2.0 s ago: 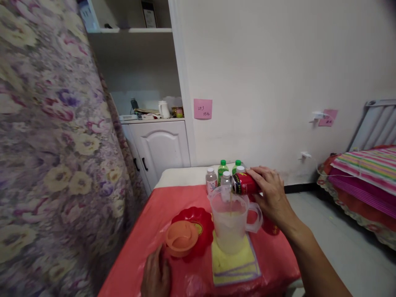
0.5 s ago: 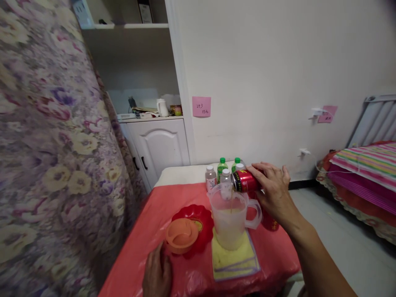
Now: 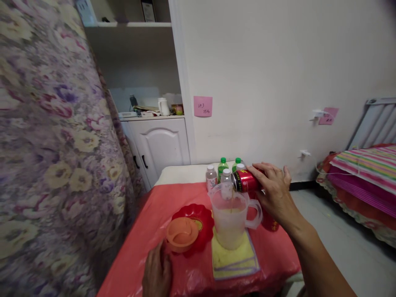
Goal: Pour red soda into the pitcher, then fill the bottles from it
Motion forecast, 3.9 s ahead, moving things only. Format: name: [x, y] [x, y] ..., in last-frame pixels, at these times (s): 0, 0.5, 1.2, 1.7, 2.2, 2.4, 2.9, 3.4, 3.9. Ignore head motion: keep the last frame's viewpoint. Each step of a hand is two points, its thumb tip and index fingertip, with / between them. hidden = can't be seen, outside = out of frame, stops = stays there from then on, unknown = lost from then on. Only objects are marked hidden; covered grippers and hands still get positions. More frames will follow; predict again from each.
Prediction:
red soda can with dark top band: [246, 181] [245, 179] [250, 172] [251, 168] [249, 169] [246, 171] [237, 179] [230, 188] [230, 192]
right hand: [259, 183]/[246, 168] [260, 182]/[246, 167] [266, 174]/[248, 160] [267, 167]/[250, 156] [263, 166]/[246, 157] [260, 167]/[243, 158] [250, 175]/[231, 168] [238, 184]/[223, 178] [238, 184]/[222, 180]

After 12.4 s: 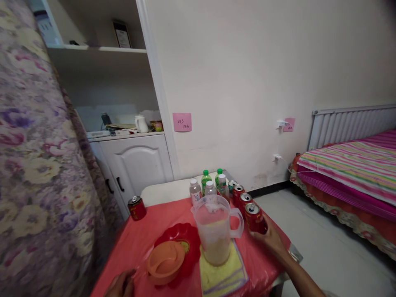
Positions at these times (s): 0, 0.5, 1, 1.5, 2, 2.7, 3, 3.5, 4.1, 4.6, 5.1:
red soda can with yellow lettering: [255, 219] [263, 205] [244, 178] [235, 186] [228, 191] [224, 193] stops
right hand: [253, 230]/[256, 212] [257, 216]/[263, 198] [242, 190]/[245, 168] [239, 195]/[236, 174] [235, 201]/[228, 180] [237, 202]/[224, 183] [237, 202]/[223, 183] [236, 201]/[222, 183] [237, 199]/[222, 183] stops

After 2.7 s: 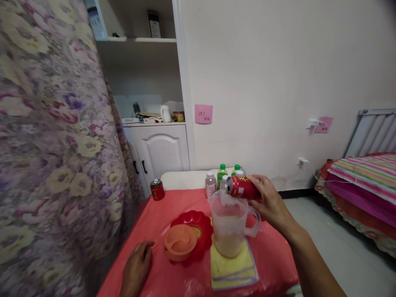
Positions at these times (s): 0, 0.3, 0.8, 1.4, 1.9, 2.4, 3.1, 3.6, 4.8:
right hand: [255, 198]/[244, 176] [256, 198]/[243, 176] [255, 197]/[242, 176] [256, 195]/[242, 176] [256, 194]/[243, 175] [258, 194]/[243, 176] [259, 191]/[245, 176] stops

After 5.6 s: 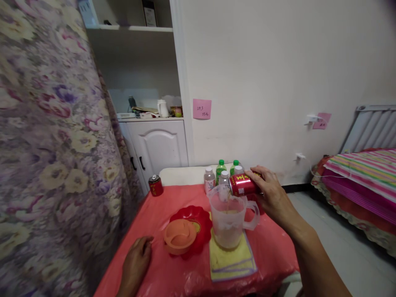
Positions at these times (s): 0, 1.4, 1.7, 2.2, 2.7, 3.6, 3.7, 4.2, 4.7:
red soda can with yellow lettering: [244, 184] [243, 185] [242, 187] [242, 184] [242, 181] [236, 180] [234, 181] [228, 186] [227, 189]
right hand: [258, 186]/[244, 172] [257, 188]/[242, 174] [256, 188]/[241, 174] [255, 188]/[240, 173] [255, 180]/[239, 169] [250, 178]/[231, 169] [247, 178]/[229, 170] [237, 184]/[220, 177] [238, 185]/[221, 178]

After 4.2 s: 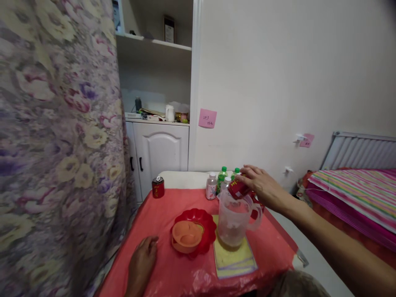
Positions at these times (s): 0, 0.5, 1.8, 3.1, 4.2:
left hand: [153, 242]/[157, 240] [153, 242]/[158, 239] [154, 242]/[157, 240] [156, 246]/[160, 241] [185, 246]/[177, 226]
right hand: [248, 185]/[234, 178] [249, 187]/[234, 180] [245, 189]/[233, 185] [254, 190]/[238, 183] [257, 190]/[243, 180]

